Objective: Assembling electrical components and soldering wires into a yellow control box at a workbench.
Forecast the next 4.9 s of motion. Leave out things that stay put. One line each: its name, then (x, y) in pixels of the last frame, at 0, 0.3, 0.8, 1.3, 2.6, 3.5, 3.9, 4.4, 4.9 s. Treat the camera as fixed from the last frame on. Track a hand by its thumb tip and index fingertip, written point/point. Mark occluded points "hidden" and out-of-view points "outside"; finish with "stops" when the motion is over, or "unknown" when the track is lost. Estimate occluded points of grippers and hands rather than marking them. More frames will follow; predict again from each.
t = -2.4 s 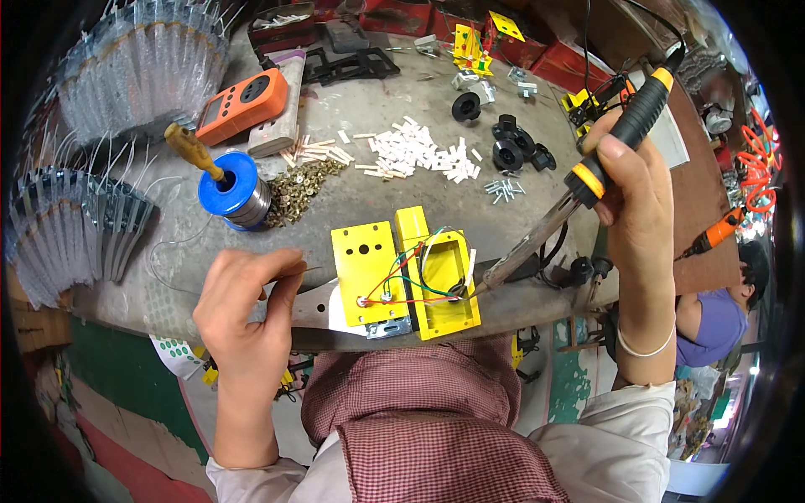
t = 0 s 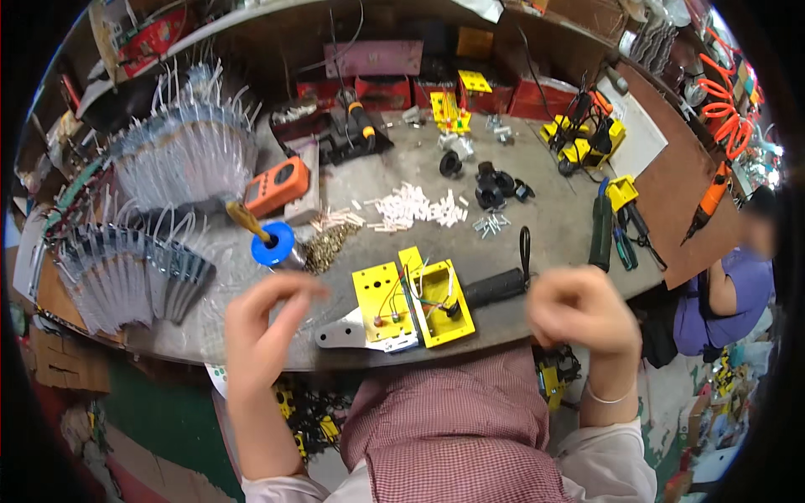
yellow cover plate with indicator lights: (382, 302) (382, 302) (394, 326) (401, 327) (404, 341) (406, 322) (361, 280) (370, 277) (369, 272)
small white insulating sleeve: hidden hidden hidden hidden hidden hidden hidden (461, 209) (479, 243)
left hand: (307, 311)/(315, 311) (398, 272)/(401, 264) (418, 303)/(421, 294) (423, 310)/(426, 292) (425, 296)/(426, 289) (419, 292)/(421, 284) (425, 299)/(424, 291) (415, 303)/(419, 293) (420, 294)/(421, 289)
right hand: (569, 305)/(561, 313) (449, 286)/(454, 291) (456, 300)/(459, 307) (446, 302)/(449, 307) (454, 284)/(452, 279) (445, 287)/(446, 280) (448, 281)/(454, 273) (469, 210)/(473, 205) (478, 238)/(478, 228)

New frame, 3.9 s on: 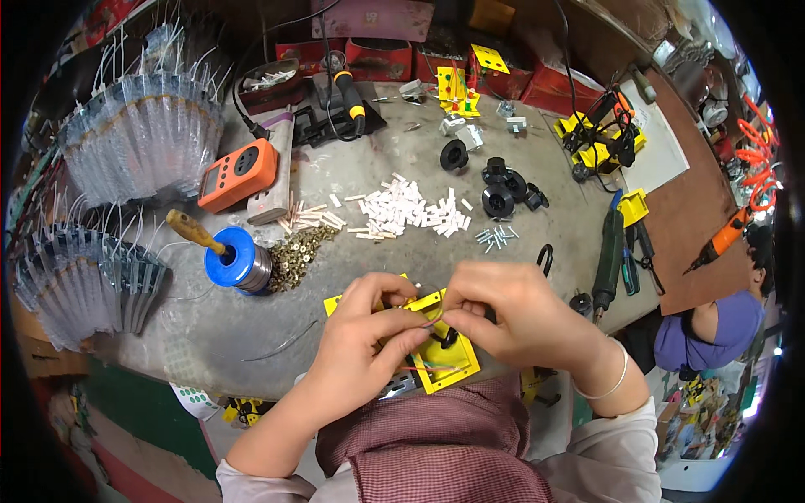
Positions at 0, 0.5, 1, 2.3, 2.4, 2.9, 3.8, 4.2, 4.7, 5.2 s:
yellow control box with black handle: (440, 345) (438, 342) (440, 340) (444, 347) (444, 345) (444, 345) (442, 341) (447, 342) (429, 327) (448, 328)
yellow cover plate with indicator lights: (342, 309) (356, 293) (353, 310) (316, 330) (317, 333) (318, 338) (378, 331) (390, 344) (331, 351) (319, 383)
small white insulating sleeve: hidden (462, 203) (494, 278) (444, 319) (445, 320) (432, 307) (406, 306) stops
small white insulating sleeve: hidden hidden hidden hidden hidden hidden hidden (444, 220) (455, 340) hidden
left hand: (418, 330)/(417, 320) (405, 332)/(411, 321) (414, 326)/(414, 318) (429, 331)/(429, 320) (431, 329)/(429, 318) (427, 322)/(422, 310) (425, 359)/(423, 334) (432, 358)/(432, 350) (433, 368)/(435, 342) (449, 350)/(446, 337)
right hand: (450, 317)/(458, 308) (472, 208)/(476, 202) (495, 273)/(497, 258) (453, 319)/(455, 308) (454, 315)/(456, 302) (451, 310)/(456, 300) (451, 230)/(451, 224) (463, 229)/(461, 218) (463, 354)/(464, 342) (478, 332)/(481, 329)

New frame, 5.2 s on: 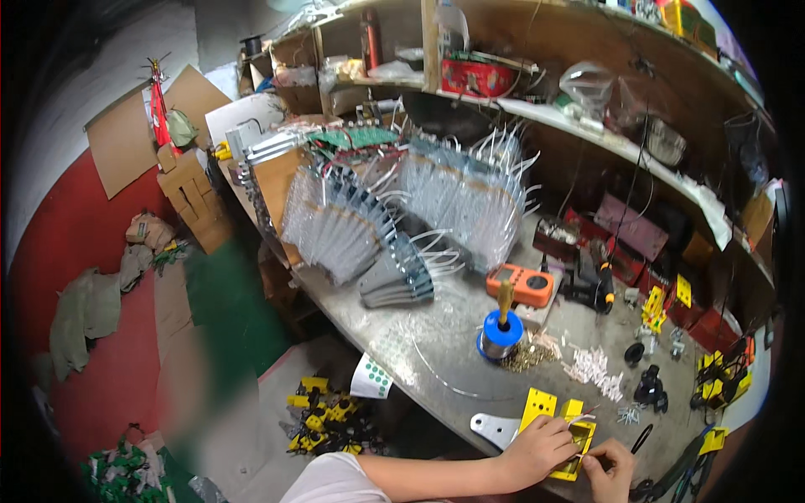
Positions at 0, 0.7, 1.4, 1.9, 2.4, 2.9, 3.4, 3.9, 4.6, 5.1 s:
yellow cover plate with indicator lights: (538, 410) (540, 407) (540, 409) (540, 406) (556, 405) (558, 402) (549, 408) (573, 399) (558, 409) (544, 406)
metal thermostat with thin probe: (677, 348) (677, 348) (677, 348) (677, 348) (677, 348) (677, 348) (677, 348) (677, 348) (675, 333) (698, 390)
small white insulating sleeve: hidden hidden hidden (569, 457) (571, 452) (575, 446) (579, 437) stops
left hand: (566, 460)/(571, 450) (566, 456)/(569, 450) (563, 460)/(571, 449) (549, 457)/(560, 452) (544, 456)/(563, 447) (545, 456)/(565, 442) (505, 436)/(525, 416) (528, 415)/(555, 394) (502, 430)/(531, 386) (502, 470)/(521, 402)
right hand: (588, 458)/(591, 457) (588, 454)/(590, 449) (581, 455)/(583, 452) (576, 463)/(581, 460) (570, 460)/(580, 457) (576, 456)/(585, 455) (601, 483)/(607, 483) (613, 480)/(621, 476) (668, 352)/(668, 346) (697, 394)/(693, 385)

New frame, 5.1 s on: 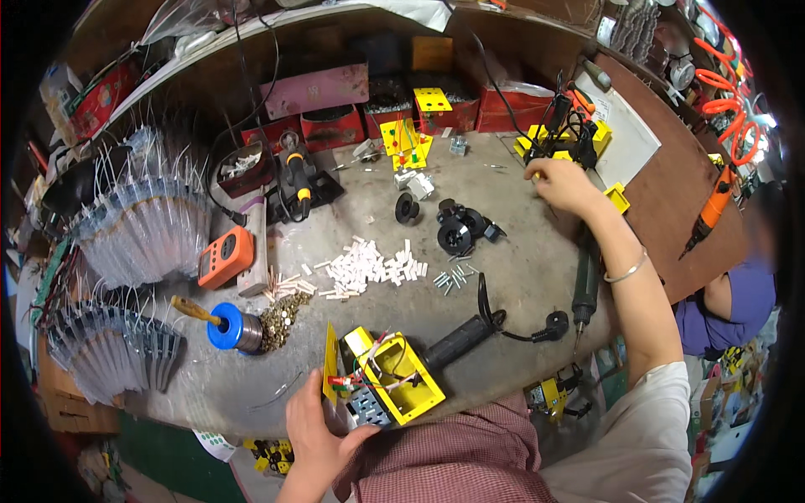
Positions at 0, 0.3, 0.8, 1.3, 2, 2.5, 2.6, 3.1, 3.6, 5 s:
yellow control box with black handle: (402, 379) (403, 367) (401, 365) (400, 362) (402, 366) (404, 368) (404, 368) (405, 368) (403, 359) (380, 359)
yellow cover plate with indicator lights: (331, 363) (332, 327) stops
metal thermostat with thin probe: (538, 180) (579, 331) (571, 392) (556, 448) (559, 408) (529, 389) (526, 387) (489, 418) (478, 430) (392, 409)
left hand: (377, 428)/(312, 373) (376, 421)/(309, 347) (391, 432)/(407, 416) (434, 420)/(447, 388) unknown
right hand: (542, 182)/(529, 176) (568, 283)/(546, 255) (542, 418)/(507, 385) (541, 422)/(498, 390) (528, 394)/(488, 377) (492, 391)/(457, 380) (487, 390)/(453, 378) (463, 405)/(420, 387) (445, 407)/(427, 371) (415, 425)/(410, 394)

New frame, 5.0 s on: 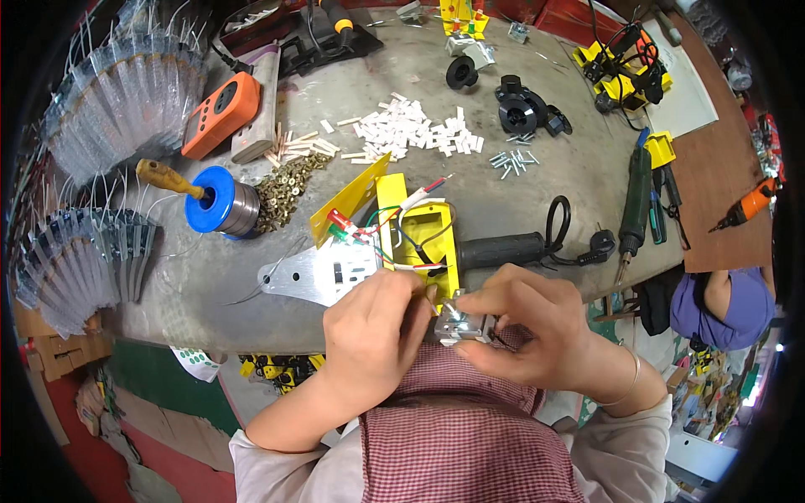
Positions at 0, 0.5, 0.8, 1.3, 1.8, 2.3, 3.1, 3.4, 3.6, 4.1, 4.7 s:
black and yellow soldering iron: (332, 9) (332, 9) (332, 9) (332, 9) (332, 9) (332, 9) (332, 9) outside outside (528, 138) (517, 129)
yellow control box with black handle: (425, 251) (425, 252) (424, 250) (421, 250) (429, 255) (428, 256) (417, 246) (416, 234) stops
metal thermostat with thin probe: (463, 327) (455, 323) (440, 294) (420, 293) (431, 282) (438, 287) (407, 264) stops
strand of solder wire: (249, 296) (249, 296) (249, 296) (249, 296) (249, 296) (249, 296) (249, 296) (249, 296) (277, 298) (369, 304) (395, 278)
left hand: (425, 295)/(418, 286) (422, 321)/(427, 301) (408, 321)/(409, 295) (431, 336)/(417, 297) (421, 318)/(428, 290) (412, 316)/(416, 293) (407, 313)/(388, 303) (369, 301)/(344, 282) (280, 265)/(269, 253) (347, 317)/(340, 308) (370, 303)/(372, 293)
right hand: (463, 347)/(469, 304) (461, 340)/(463, 299) (427, 323)/(449, 281) (423, 318)/(433, 275) (448, 324)/(458, 279) (445, 329)/(453, 274) (390, 36)/outside outside outside (540, 97)/(522, 120) (526, 88)/(510, 111)

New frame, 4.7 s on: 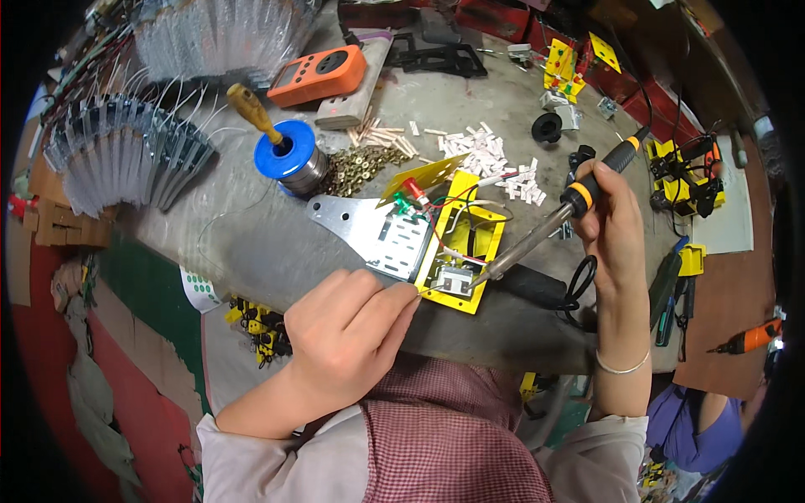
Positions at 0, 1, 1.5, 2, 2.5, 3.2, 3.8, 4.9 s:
black and yellow soldering iron: (579, 197) (565, 216) (562, 215) (566, 215) (559, 210) (558, 213) (557, 211) (563, 206)
strand of solder wire: (428, 288) (437, 292) (441, 292) (278, 283) stops
left hand: (398, 302)/(407, 293) (414, 305)/(419, 292) (420, 304)/(426, 289) (448, 270)/(475, 245) (422, 258)/(437, 245) (404, 284)/(423, 270) (412, 298)/(435, 278) (422, 301)/(451, 244)
right hand: (598, 164)/(578, 179) (590, 181)/(568, 197) (587, 179)/(564, 198) (588, 180)/(568, 199) (581, 177)/(561, 197) (577, 177)/(558, 198) (575, 178)/(555, 196) (585, 170)/(568, 196)

